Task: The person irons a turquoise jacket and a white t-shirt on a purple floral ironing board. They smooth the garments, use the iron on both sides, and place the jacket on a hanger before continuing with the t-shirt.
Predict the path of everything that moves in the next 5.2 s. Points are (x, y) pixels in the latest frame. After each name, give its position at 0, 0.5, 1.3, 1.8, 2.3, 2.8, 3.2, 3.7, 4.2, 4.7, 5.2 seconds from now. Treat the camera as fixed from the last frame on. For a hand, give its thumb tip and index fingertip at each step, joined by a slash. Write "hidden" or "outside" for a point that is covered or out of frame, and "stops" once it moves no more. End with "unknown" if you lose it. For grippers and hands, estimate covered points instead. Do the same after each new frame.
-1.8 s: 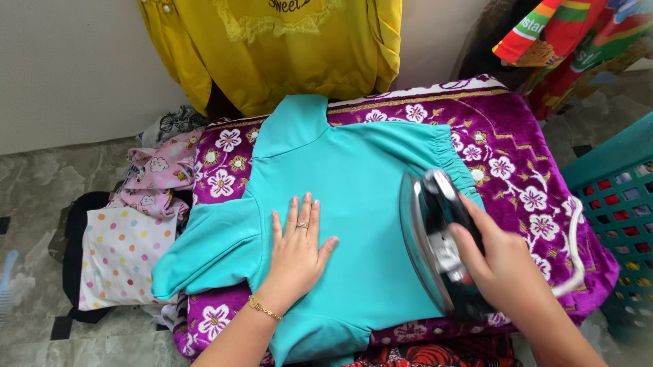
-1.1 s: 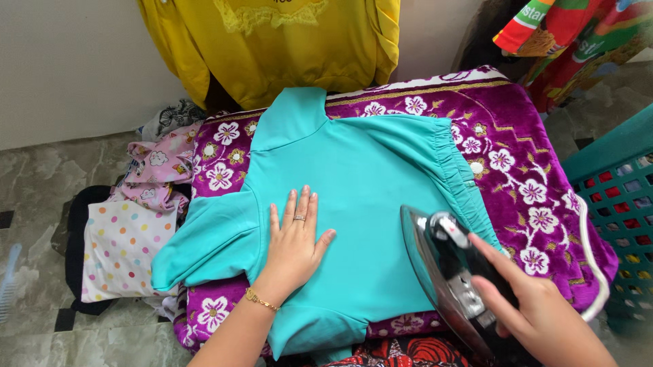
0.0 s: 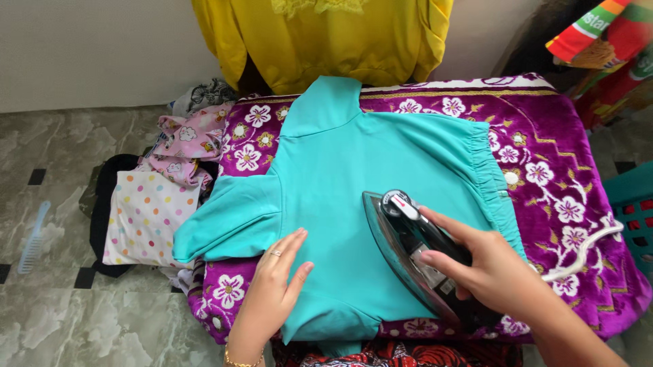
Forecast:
black and silver iron: (423, 259) (336, 177) (322, 184) (385, 266) (325, 241) (379, 275) (324, 268) (415, 224) (415, 198) (467, 216) (453, 206)
left hand: (310, 265)/(304, 233) (286, 270)/(279, 261) (284, 262)/(275, 264) (280, 263)/(276, 267) (258, 251)/(252, 258) (255, 248)/(250, 252) (241, 236)/(240, 240) (345, 257)/(325, 212) stops
right hand: (415, 257)/(414, 209) (326, 163)/(323, 130) (312, 170)/(310, 136) (402, 265)/(383, 217) (333, 241)/(315, 204) (417, 286)/(388, 254) (325, 284)/(306, 249) (428, 196)/(425, 170) (406, 177)/(404, 145) (462, 200)/(465, 174) (441, 178)/(445, 150)

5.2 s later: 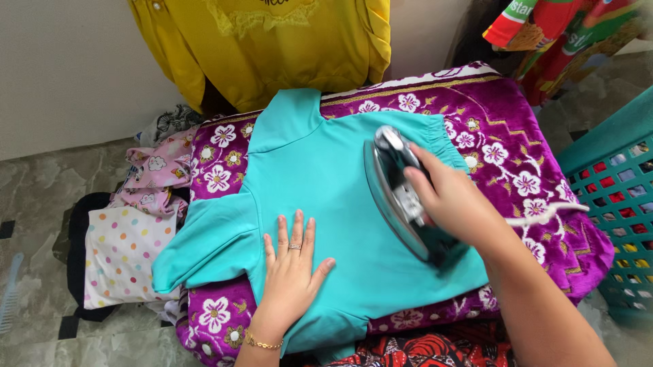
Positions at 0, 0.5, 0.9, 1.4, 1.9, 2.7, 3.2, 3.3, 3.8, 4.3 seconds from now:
black and silver iron: (410, 197) (378, 152) (403, 222) (554, 36) (529, 77) (576, 65) stops
turquoise hooded jacket: (342, 214) (342, 214) (342, 214) (343, 220) (343, 221) (373, 224) (430, 207) (442, 201) (503, 151) (377, 327)
left hand: (332, 262)/(309, 220) (335, 258)/(312, 216) (308, 267)/(298, 234) (246, 273)/(230, 286) (262, 284)/(264, 268) (348, 307)/(348, 286) (329, 292)/(327, 277) (325, 217)/(324, 209) (291, 101)/(300, 89) outside
right hand: (407, 174)/(408, 147) (372, 123)/(367, 108) (387, 193)/(381, 166) (538, 50)/(544, 55) (498, 123)/(503, 127) (391, 287)/(376, 274) (531, 156)/(513, 145) (552, 137)/(529, 123) outside/(641, 64) outside

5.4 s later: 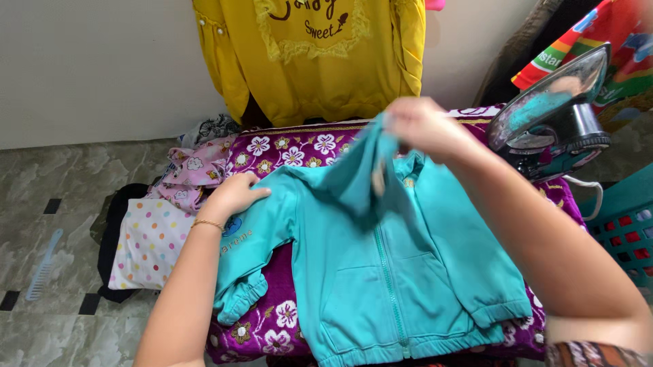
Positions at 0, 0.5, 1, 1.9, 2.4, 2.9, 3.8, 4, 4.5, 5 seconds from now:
black and silver iron: (551, 120) (551, 120) (551, 120) (562, 109) (606, 119) (431, 203) (418, 176) (438, 228) (576, 135) (538, 83)
turquoise hooded jacket: (377, 255) (374, 239) (376, 231) stops
left hand: (269, 192)/(258, 182) (218, 183)/(216, 189) (249, 216)/(232, 202) (396, 291)/(396, 255) (394, 290)/(373, 223) (393, 298)/(356, 227) (394, 299)/(357, 228) (393, 299)/(357, 227) (380, 289)/(352, 228) (377, 286)/(352, 224)
right hand: (386, 126)/(384, 127) (426, 199)/(436, 174) (534, 243)/(553, 242) (513, 155)/(538, 141) (602, 93)/(633, 45) (417, 172)/(429, 153) (411, 140)/(425, 129) (430, 196)/(444, 178) (581, 135)/(601, 115) (532, 110)/(549, 101)

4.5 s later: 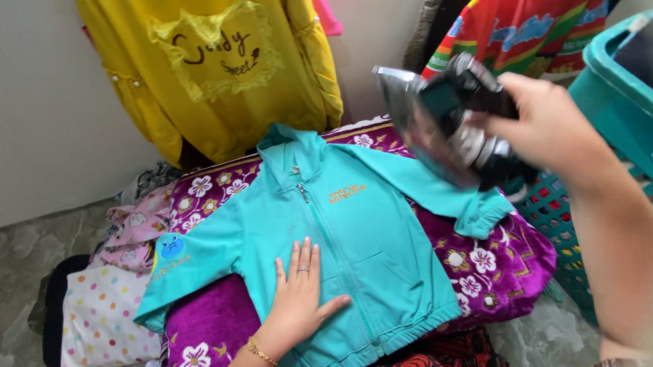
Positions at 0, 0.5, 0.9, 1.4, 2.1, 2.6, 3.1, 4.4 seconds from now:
black and silver iron: (459, 127) (436, 87) (437, 99) stops
turquoise plastic hanger: hidden hidden hidden hidden hidden (599, 215) (337, 280) (334, 277)
left hand: (348, 299)/(311, 247) (345, 297)/(311, 242) (330, 260)/(303, 225) (284, 179)/(275, 172) (284, 183)/(265, 182) (272, 182)/(260, 177) (296, 195)/(295, 188) (292, 181)/(292, 184)
right hand: (471, 125)/(481, 106) (442, 109)/(452, 99) (461, 137)/(473, 115) (558, 256)/(563, 249) (537, 245)/(538, 242) (618, 251)/(619, 245) (347, 254)/(349, 246) (304, 192)/(306, 187)

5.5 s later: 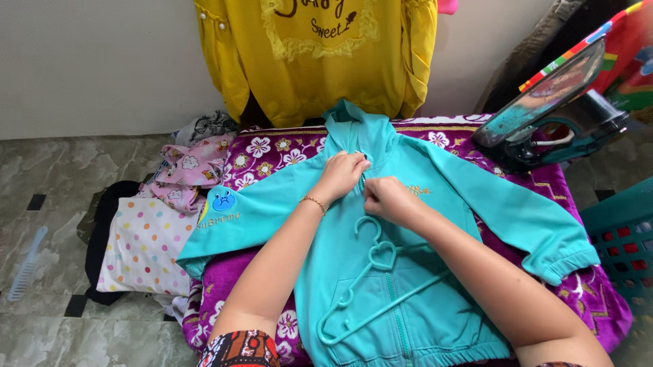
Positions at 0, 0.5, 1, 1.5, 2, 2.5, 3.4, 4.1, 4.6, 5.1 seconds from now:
turquoise plastic hanger: (383, 273) (390, 270) (441, 151) (359, 157) (358, 170) (352, 164) (358, 164) (353, 152) (365, 150) (365, 150)
left hand: (369, 165)/(363, 168) (354, 170)/(350, 170) (340, 178)/(341, 172) (351, 173)/(353, 165) (346, 167)/(335, 141) (344, 170)/(326, 141) (342, 165)/(325, 145) (317, 172)/(309, 151) (342, 193)/(330, 176) (383, 258)/(379, 234)
right hand: (369, 206)/(371, 202) (379, 276)/(391, 245) (417, 146)/(455, 125) (366, 160)/(366, 154) (355, 160)/(347, 149) (398, 171)/(381, 166) (427, 190)/(420, 181) (356, 169)/(361, 161) (379, 182)/(386, 164) (383, 222)/(389, 213)

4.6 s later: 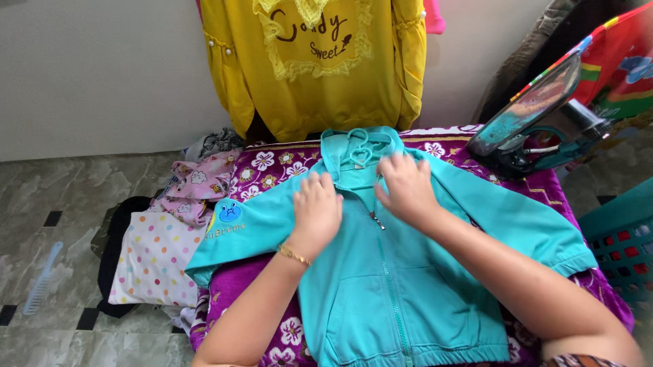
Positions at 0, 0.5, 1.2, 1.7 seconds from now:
left hand: (341, 202)/(328, 185) (382, 265)/(378, 241) (386, 274)/(379, 236) (388, 275)/(380, 239)
right hand: (376, 190)/(382, 172) (381, 230)/(387, 220) (378, 180)/(377, 175) (372, 154)/(379, 145)

